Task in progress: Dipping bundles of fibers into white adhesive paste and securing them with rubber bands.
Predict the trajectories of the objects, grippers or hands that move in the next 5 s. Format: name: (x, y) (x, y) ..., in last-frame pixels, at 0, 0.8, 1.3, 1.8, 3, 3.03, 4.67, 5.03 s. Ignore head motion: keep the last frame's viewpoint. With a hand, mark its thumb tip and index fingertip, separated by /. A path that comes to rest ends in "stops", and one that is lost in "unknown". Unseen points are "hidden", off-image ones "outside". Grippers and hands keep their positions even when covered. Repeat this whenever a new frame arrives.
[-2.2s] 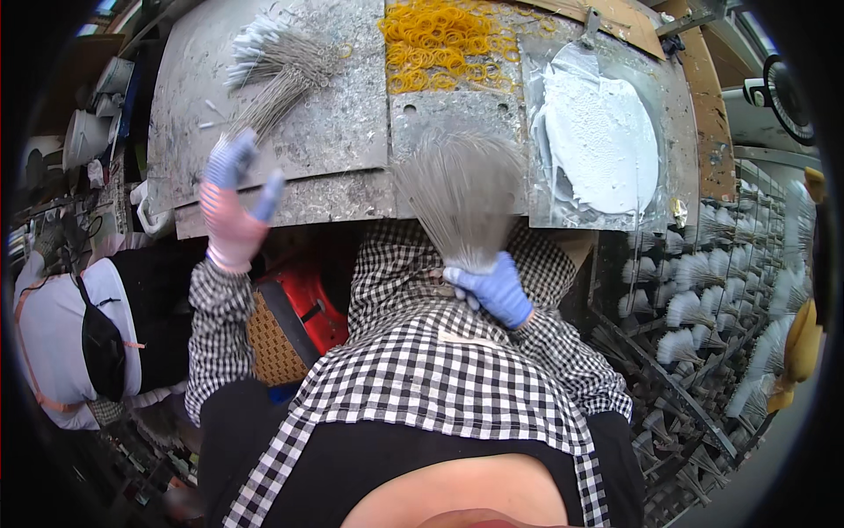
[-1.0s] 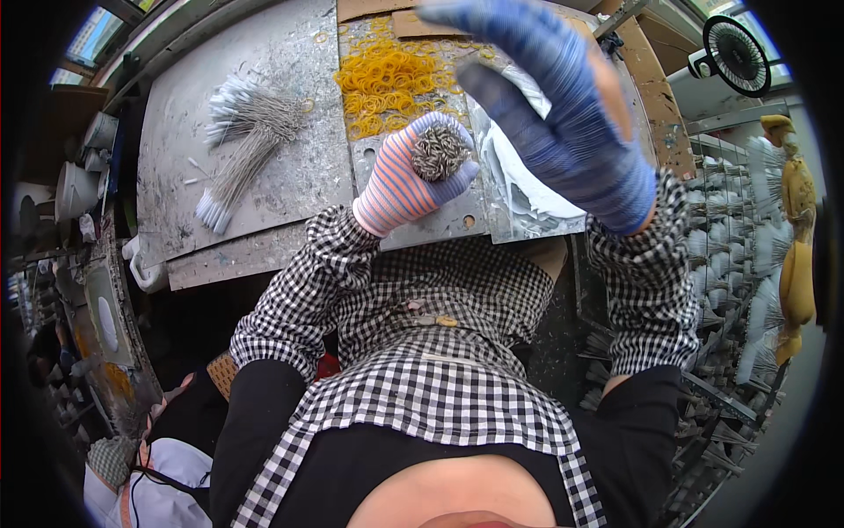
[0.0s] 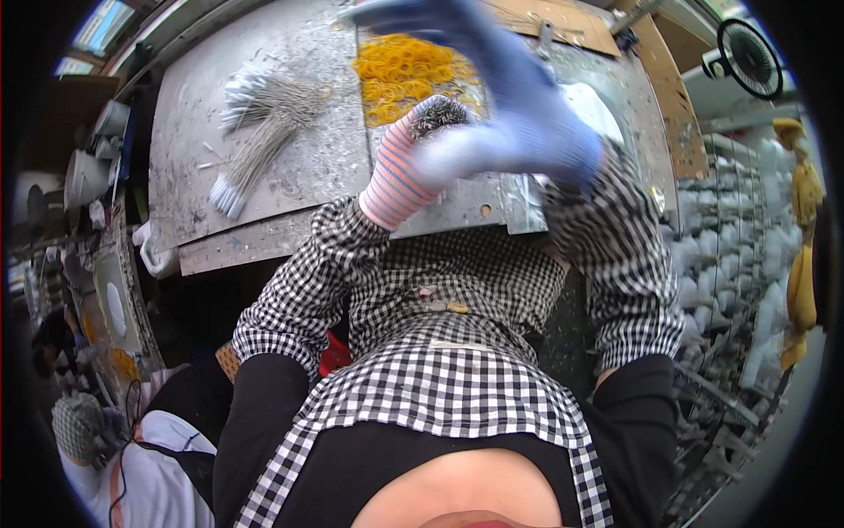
bundle of gray white-tipped fibers: (437, 123) (424, 172) (444, 245) (473, 184) hidden hidden hidden (607, 138)
left hand: (469, 146)/(468, 121) (470, 195)/(465, 164) (496, 301)/(545, 200) (508, 165)/(502, 136) (452, 164)/(451, 136) (465, 164)/(462, 137) (647, 188)/(665, 178) (637, 146)/(628, 135)
right hand: (401, 171)/outside (425, 227)/(454, 171) (451, 315)/(415, 260) (425, 164)/(440, 128) (361, 184)/(365, 121) (374, 171)/(372, 99) (575, 174)/(575, 163) (577, 136)/(582, 132)

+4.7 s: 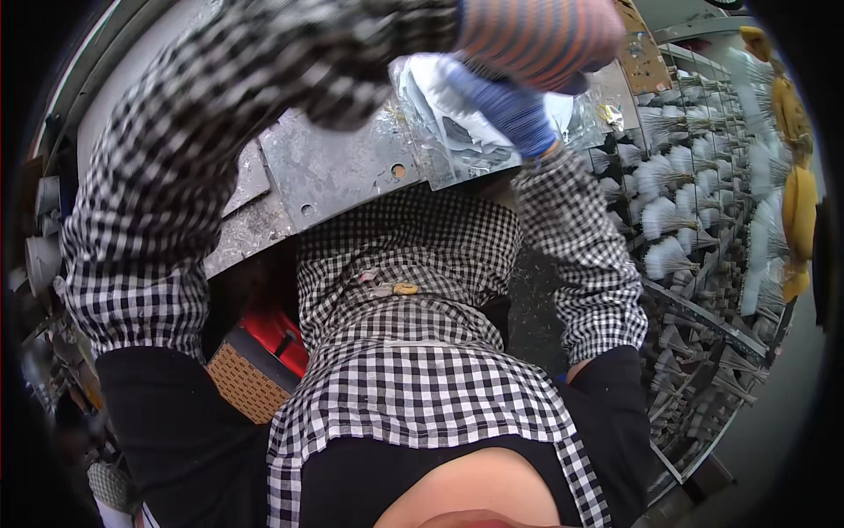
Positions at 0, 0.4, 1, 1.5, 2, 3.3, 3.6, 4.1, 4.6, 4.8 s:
bundle of gray white-tipped fibers: hidden (494, 24) (431, 17) (435, 18) (437, 20) outside (331, 115) (160, 169) (137, 167) (158, 144)
yellow rubber band: hidden hidden hidden hidden hidden hidden hidden hidden (238, 76) (219, 99)
left hand: (572, 72)/(594, 52) (540, 21)/(523, 12) (475, 12)/outside (485, 11)/outside (490, 12)/(481, 2) (531, 20)/outside (355, 117)/(363, 80) (199, 170)/(195, 171) (182, 119)/(180, 100) (204, 102)/(201, 101)
right hand: (461, 88)/(458, 72) (449, 38)/(455, 29) (396, 31)/(405, 8) (397, 34)/(402, 10) (397, 36)/(402, 10) (398, 39)/(395, 14) (309, 141)/(293, 91) (260, 75)/(266, 67) (241, 63)/(238, 75) (244, 66)/(227, 87)

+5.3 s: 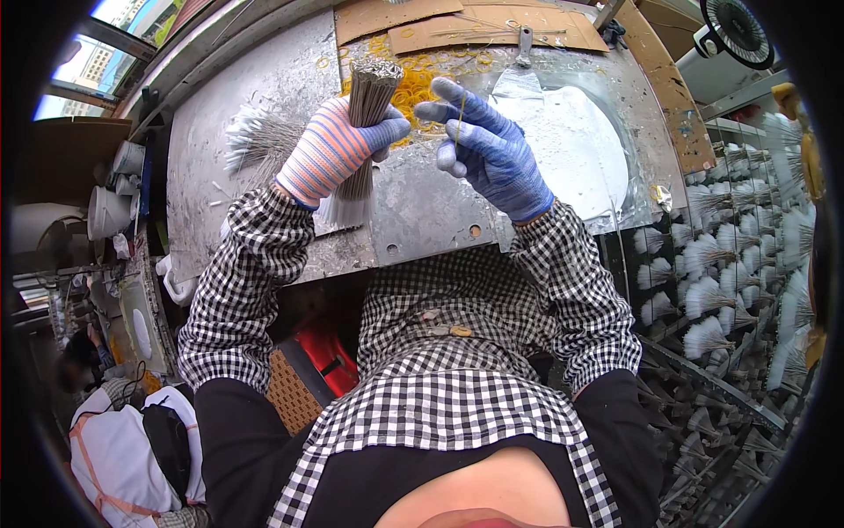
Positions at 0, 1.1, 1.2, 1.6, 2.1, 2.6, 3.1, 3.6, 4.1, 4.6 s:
bundle of gray white-tipped fibers: (360, 135) (399, 212) (407, 248) (295, 146) (315, 146) (356, 137) (399, 201) (444, 214) (423, 159) (425, 191)
yellow rubber band: hidden hidden hidden hidden hidden (415, 130) (464, 175) (468, 160) hidden hidden
left hand: (409, 125)/(402, 128) (428, 241)/(433, 232) (432, 256)/(443, 245) (347, 142)/(345, 135) (361, 137)/(359, 132) (398, 128)/(393, 131) (432, 208)/(434, 201) (463, 242)/(463, 219) (465, 202)/(447, 160) (414, 189)/(438, 191)
right hand: (465, 124)/(435, 94) (485, 104)/(486, 91) (518, 89)/(504, 91) (436, 120)/(435, 110) (413, 110)/(413, 104) (457, 135)/(427, 145) (443, 119)/(458, 96) (456, 130)/(447, 117) (401, 166)/(402, 97) (501, 229)/(500, 214)

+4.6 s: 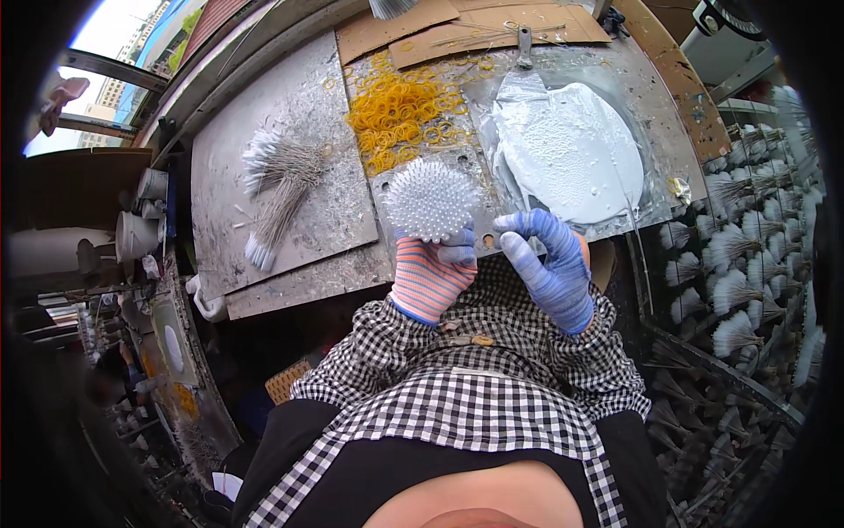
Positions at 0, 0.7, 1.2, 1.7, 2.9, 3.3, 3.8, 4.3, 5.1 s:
bundle of gray white-tipped fibers: (433, 206) (381, 268) (361, 306) (365, 305) (396, 200) (467, 173) (508, 160) (532, 161) (605, 146)
left hand: (422, 205)/(446, 205) (363, 264)/(387, 261) (330, 309)/(363, 298) (329, 309)/(356, 294) (410, 208)/(421, 184) (491, 171)/(489, 150) (540, 142)/(530, 127) (576, 130)/(566, 102) (572, 132)/(584, 116)
right hand: (509, 239)/(506, 224) (453, 254)/(449, 244) (408, 246)/(407, 239) (409, 249)/(407, 241) (458, 249)/(461, 233) (492, 229)/(503, 205) (519, 198)/(525, 181) (550, 170)/(547, 149) (552, 142)/(553, 122)

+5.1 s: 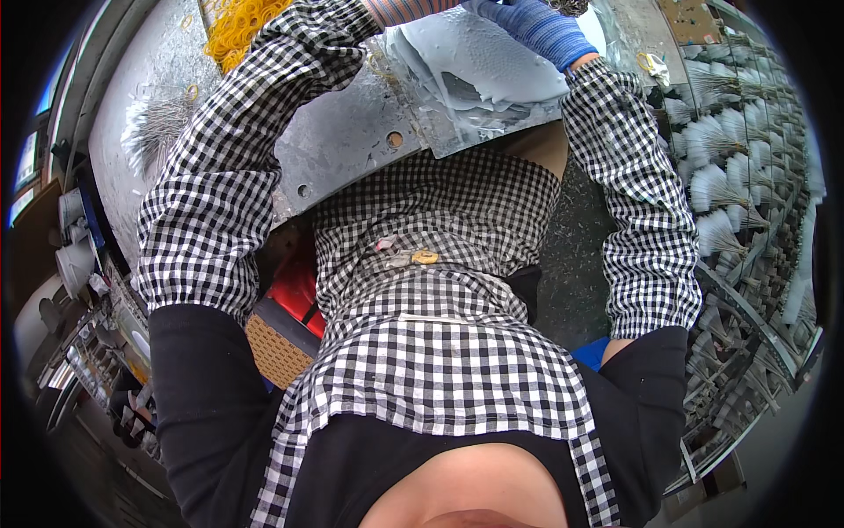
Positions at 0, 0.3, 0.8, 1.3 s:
bundle of gray white-tipped fibers: (547, 4) (549, 1) outside (228, 133)
left hand: outside outside outside (177, 149)/(205, 115)
right hand: (473, 6)/outside (474, 8)/outside outside (358, 95)/(350, 73)

